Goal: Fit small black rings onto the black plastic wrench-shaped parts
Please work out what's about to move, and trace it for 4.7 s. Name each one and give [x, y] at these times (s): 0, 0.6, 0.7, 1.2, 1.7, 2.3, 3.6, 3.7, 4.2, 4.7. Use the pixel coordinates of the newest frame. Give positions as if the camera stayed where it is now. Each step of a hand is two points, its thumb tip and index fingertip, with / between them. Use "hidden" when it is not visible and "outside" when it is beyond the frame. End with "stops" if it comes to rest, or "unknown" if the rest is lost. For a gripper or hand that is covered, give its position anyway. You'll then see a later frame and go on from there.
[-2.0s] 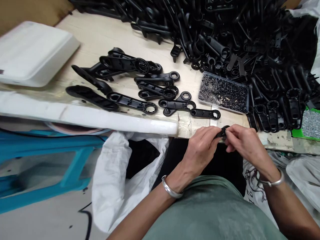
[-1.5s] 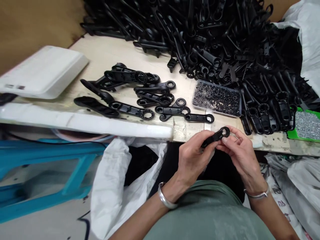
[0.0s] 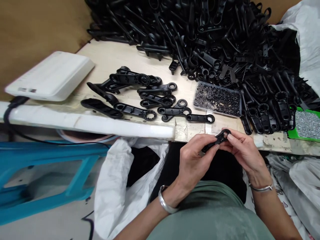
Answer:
black plastic wrench-shaped part: [216, 141] [235, 140] [271, 135] [296, 112] [290, 109] [290, 109] hidden hidden hidden hidden
black plastic wrench-shaped part: [201, 119] [201, 119] [201, 119] [204, 119] [205, 123] stops
left hand: [216, 144]/[219, 142] [225, 149]/[230, 143] [219, 146]/[227, 138] [195, 120]/[197, 124] [194, 125]/[199, 132] [198, 128]/[200, 132] [208, 92]/[210, 98] [206, 93]/[209, 99] [207, 98]/[211, 102] [200, 95]/[201, 103]
right hand: [227, 137]/[222, 131] [236, 136]/[233, 123] [275, 129]/[275, 114] [292, 108]/[297, 98] [263, 126]/[260, 120] [215, 128]/[210, 127] [222, 105]/[220, 107] [223, 105]/[221, 108] [225, 104]/[224, 104] [225, 106]/[227, 105]

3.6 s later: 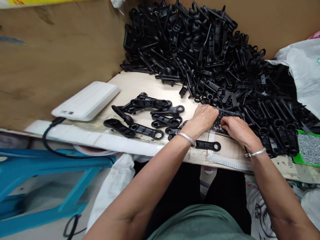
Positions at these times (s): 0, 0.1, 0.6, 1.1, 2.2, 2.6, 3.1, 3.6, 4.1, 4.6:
black plastic wrench-shaped part: [207, 145] [207, 145] [207, 145] [207, 145] [207, 145] [207, 145] [207, 145] [207, 145] [209, 147] [213, 150]
small black ring: hidden hidden [225, 126] [227, 128] [219, 129] [219, 131] [219, 134] [220, 136] [221, 136] [222, 150]
left hand: [211, 115]/[213, 119] [210, 115]/[212, 119] [210, 120]/[214, 124] [204, 117]/[205, 124] [220, 130]/[215, 124] [222, 135]/[217, 128] [223, 136]/[217, 131] [223, 138]/[217, 134] [214, 143]/[216, 140] [207, 155]/[212, 150]
right hand: [225, 125]/[222, 128] [225, 125]/[223, 128] [226, 126]/[226, 126] [226, 129]/[229, 128] [220, 132]/[222, 128] [218, 135]/[221, 131] [218, 137]/[220, 133] [219, 136]/[220, 135] [222, 138]/[220, 138] [225, 151]/[221, 154]

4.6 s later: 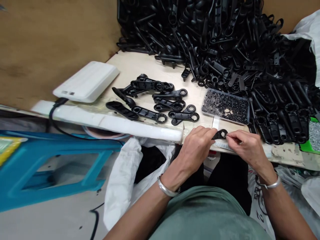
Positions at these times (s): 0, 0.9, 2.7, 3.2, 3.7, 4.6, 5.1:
right hand: [230, 136]/[225, 140] [223, 136]/[224, 145] unknown

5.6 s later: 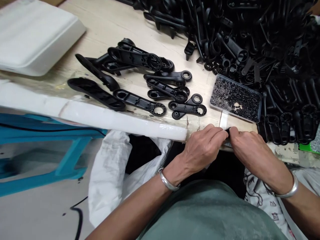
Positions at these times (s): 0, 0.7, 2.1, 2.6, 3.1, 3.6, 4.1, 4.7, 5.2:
black plastic wrench-shaped part: [226, 133] [225, 133] [226, 135] [226, 136] [226, 135] [226, 135] [226, 136] [224, 137] [230, 139]
left hand: [220, 136]/[224, 139] [222, 137]/[227, 136] [224, 138]/[228, 133] [224, 138]/[228, 133] [226, 139]/[227, 133] [225, 139]/[228, 133] [226, 139]/[227, 134] [226, 140]/[227, 133] [228, 144]/[233, 140]
right hand: [240, 138]/[231, 141] [234, 133]/[230, 141] [231, 137]/[234, 146] [231, 134]/[234, 146] [231, 135]/[232, 148] [230, 133]/[235, 145] [230, 136]/[231, 145] [229, 136]/[232, 143] [241, 146]/[241, 129]

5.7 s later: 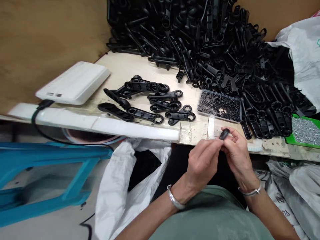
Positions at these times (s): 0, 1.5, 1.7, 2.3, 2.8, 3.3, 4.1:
black plastic wrench-shaped part: [222, 135] [220, 138] [223, 138] [281, 88] [270, 89] hidden hidden
black plastic wrench-shaped part: [180, 116] [180, 116] [180, 116] [180, 116] [181, 116] [185, 117] [206, 127]
left hand: [218, 147]/[224, 143] [223, 143]/[222, 143] [228, 144]/[227, 139] [172, 120]/[176, 117] [177, 115]/[179, 120] [178, 118]/[182, 116] [205, 103]/[207, 111]
right hand: [221, 139]/[224, 129] [223, 134]/[225, 127] [227, 132]/[227, 125] [281, 81]/[281, 70] [270, 86]/[276, 77] [252, 110]/[249, 103] [220, 112]/[221, 114]

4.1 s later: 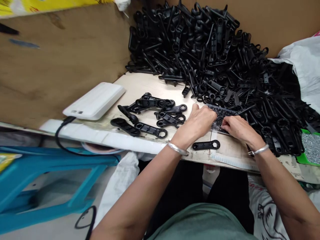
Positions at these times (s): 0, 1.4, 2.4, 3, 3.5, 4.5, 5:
small black ring: hidden [229, 132] [219, 121] [221, 126] [227, 137] stops
left hand: [208, 118]/[210, 127] [213, 121]/[213, 126] [220, 121]/[216, 117] [218, 124]/[212, 120] [228, 136]/[220, 131] [230, 138]/[221, 135] [228, 140]/[221, 138]
right hand: [224, 126]/[224, 128] [228, 135]/[230, 132] [219, 120]/[222, 119] [220, 125]/[222, 123] [227, 139]/[231, 135] [228, 140]/[228, 139] [228, 140]/[227, 140]

